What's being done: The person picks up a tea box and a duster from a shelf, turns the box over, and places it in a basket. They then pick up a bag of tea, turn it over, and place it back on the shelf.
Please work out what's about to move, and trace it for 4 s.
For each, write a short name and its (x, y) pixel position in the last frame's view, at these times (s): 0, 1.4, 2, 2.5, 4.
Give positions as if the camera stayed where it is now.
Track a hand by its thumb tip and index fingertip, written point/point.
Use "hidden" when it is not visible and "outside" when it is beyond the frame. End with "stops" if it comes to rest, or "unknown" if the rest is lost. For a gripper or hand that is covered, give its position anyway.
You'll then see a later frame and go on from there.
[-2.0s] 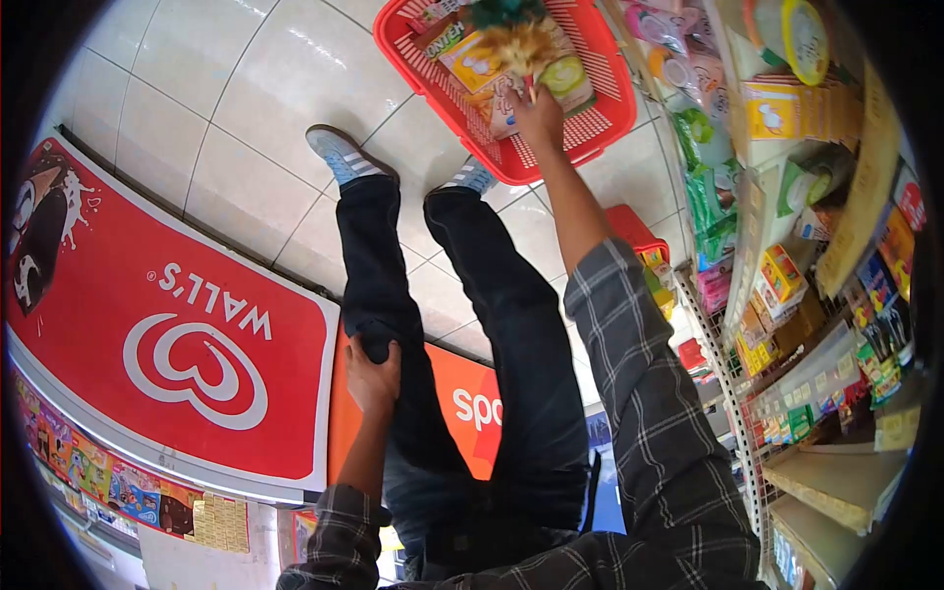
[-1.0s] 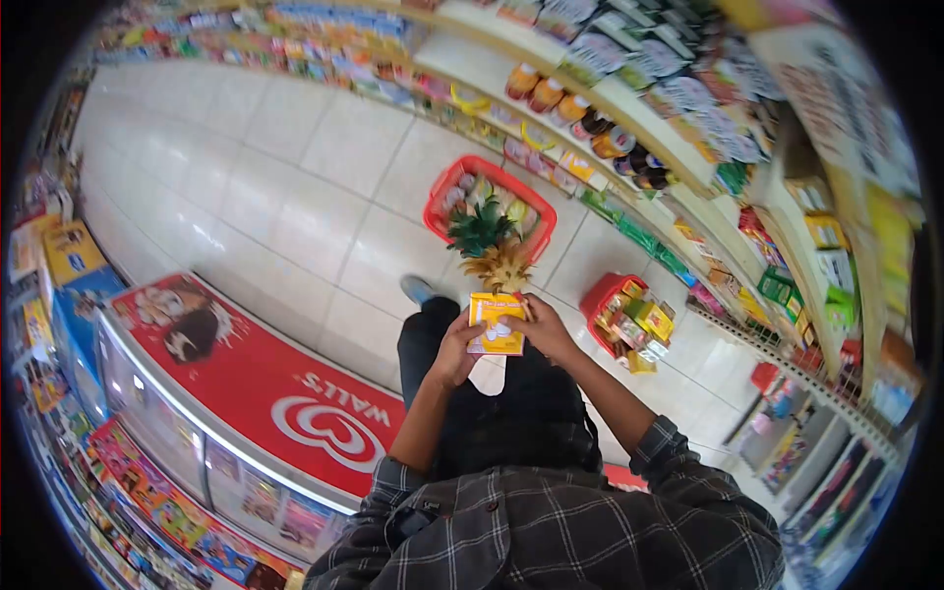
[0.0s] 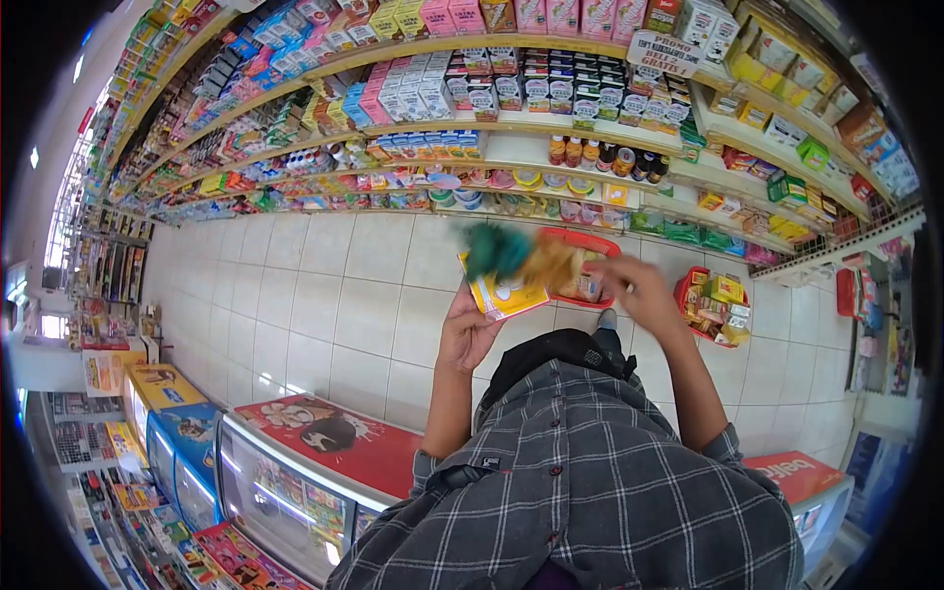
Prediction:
green and tan feather duster: (534, 261) (665, 169) (662, 169) (707, 118) hidden
yellow tea box: (504, 288) (597, 225) (688, 201) (692, 185) (615, 192)
left hand: (490, 323)/(485, 259) (560, 224)/(582, 210) (653, 191)/(666, 176) (678, 199)/(671, 194) (604, 376)/(581, 386)
right hand: (601, 279)/(594, 266) (711, 224)/(704, 221) (702, 213)/(701, 185) (706, 182)/(695, 187) (617, 190)/(621, 187)

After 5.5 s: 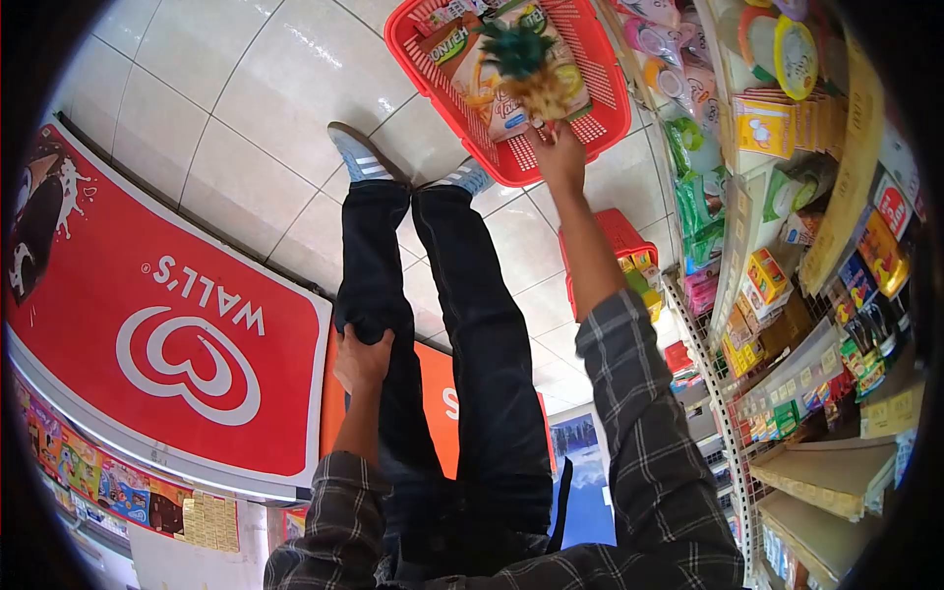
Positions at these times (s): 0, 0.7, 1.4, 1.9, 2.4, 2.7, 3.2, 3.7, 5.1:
green and tan feather duster: (529, 77) (540, 58) hidden hidden hidden hidden hidden hidden hidden
green matcha latte bag: (556, 71) (543, 113) hidden hidden hidden hidden hidden hidden hidden

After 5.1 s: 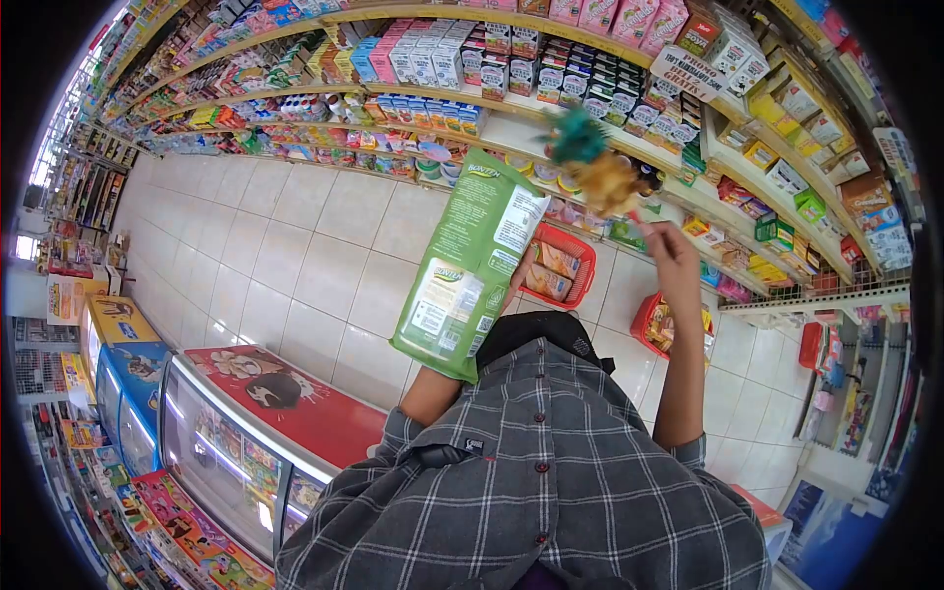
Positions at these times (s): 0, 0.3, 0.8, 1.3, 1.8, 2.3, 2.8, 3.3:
green and tan feather duster: (597, 165) (469, 341) (488, 316) (617, 206) (762, 267) (748, 310) (615, 369) (600, 388)
green matcha latte bag: (470, 265) (474, 256) (502, 253) (564, 260) (703, 302) (700, 313) (658, 247) (653, 205)
left hand: (501, 293)/(493, 255) (518, 283)/(522, 242) (499, 237)/(536, 225) (579, 228)/(601, 226) (707, 263)/(689, 236) (706, 304)/(696, 297) (657, 249)/(648, 238) (645, 189)/(643, 183)
right hand: (648, 235)/(642, 233) (567, 325)/(563, 322) (592, 306)/(587, 303) (652, 272)/(648, 273) (728, 306)/(720, 289) (734, 337)/(723, 333) (623, 393)/(628, 396) (604, 411)/(610, 412)

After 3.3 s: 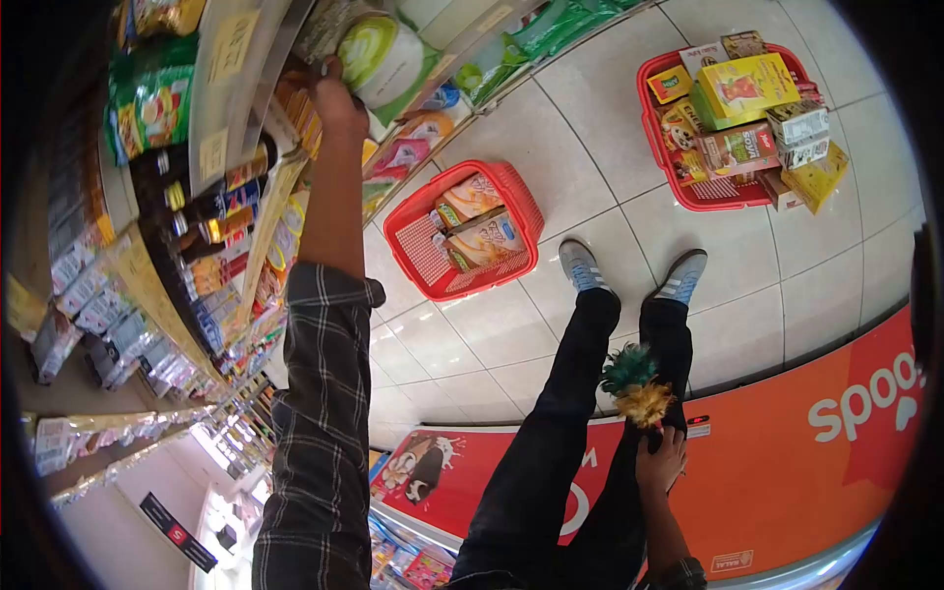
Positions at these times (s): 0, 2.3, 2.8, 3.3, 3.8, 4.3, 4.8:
green and tan feather duster: (639, 391) (648, 390) (646, 391) (645, 382) (541, 438) hidden outside
green matcha latte bag: (372, 52) hidden hidden (386, 80) (386, 80) hidden hidden
orange Teh Tarik bag: (481, 240) (481, 240) (481, 240) (489, 255) (406, 381) hidden outside
left hand: (336, 59)/(334, 50) (406, 28)/(340, 15) (499, 239)/(485, 213) (495, 258)/(493, 240) (393, 418)/(366, 394) unknown
right hand: (648, 442)/(665, 434) (648, 437)/(667, 430) (646, 435)/(665, 428) (655, 430)/(670, 424) (551, 476)/(570, 448) unknown

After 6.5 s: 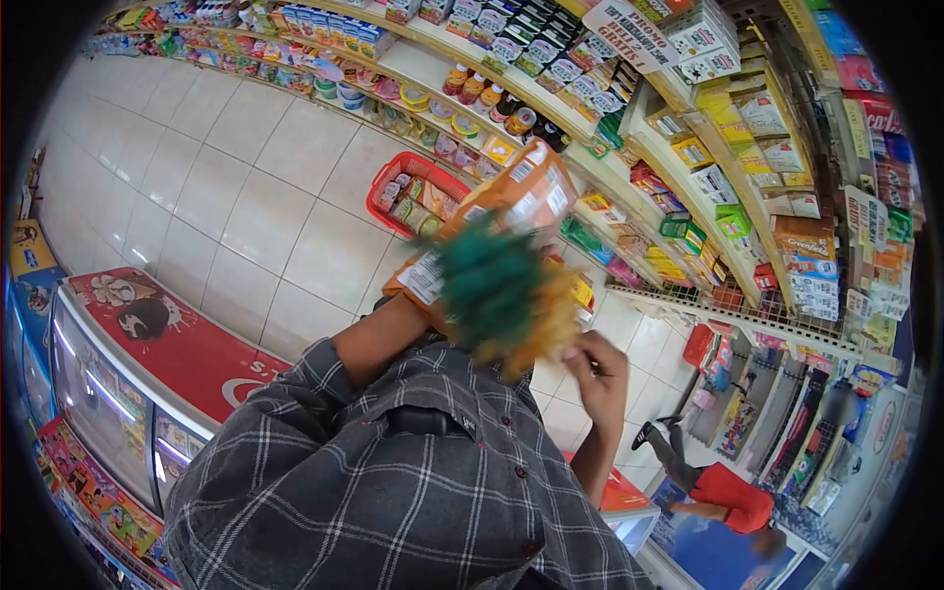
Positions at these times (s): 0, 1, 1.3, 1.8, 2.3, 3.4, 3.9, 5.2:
green and tan feather duster: (510, 299) (526, 276) (576, 294) (685, 251) (673, 309) (489, 327) (477, 327) (466, 333)
orange Teh Tarik bag: (487, 236) (502, 266) (504, 242) (597, 283) (585, 308) (564, 231) (579, 169) hidden
left hand: (499, 218)/(542, 226) (510, 245)/(532, 241) (552, 286)/(548, 246) (586, 274)/(587, 267) (580, 303)/(572, 299) (563, 228)/(560, 221) (587, 163)/(586, 158) (566, 213)/(576, 204)
right hand: (564, 348)/(562, 338) (533, 335)/(575, 295) (566, 304)/(592, 276) (669, 321)/(661, 310) (648, 347)/(640, 345) (480, 355)/(481, 361) (477, 351)/(479, 357) (470, 357)/(472, 363)

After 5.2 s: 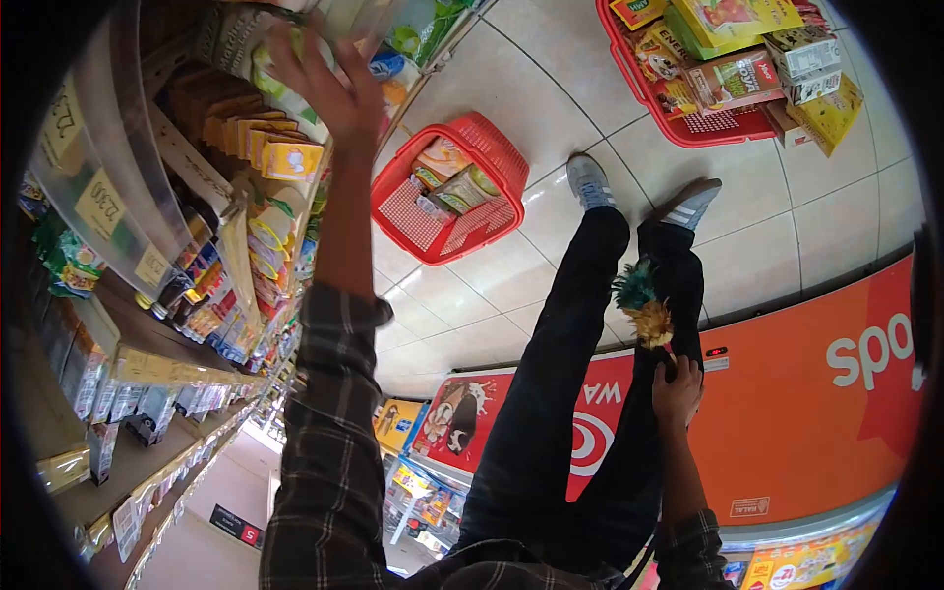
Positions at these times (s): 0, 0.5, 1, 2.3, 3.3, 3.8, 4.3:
green and tan feather duster: (646, 311) (655, 314) (654, 319) (655, 319) hidden hidden outside
orange Teh Tarik bag: (440, 161) (440, 161) (439, 161) (423, 186) outside hidden outside
left hand: (366, 41)/(322, 15) (460, 189)/(446, 167) (466, 155)/(446, 133) (469, 170)/(454, 145) outside/(274, 588) unknown
right hand: (665, 367)/(679, 364) (675, 364)/(685, 366) (670, 364)/(682, 362) (681, 368)/(692, 368) outside unknown

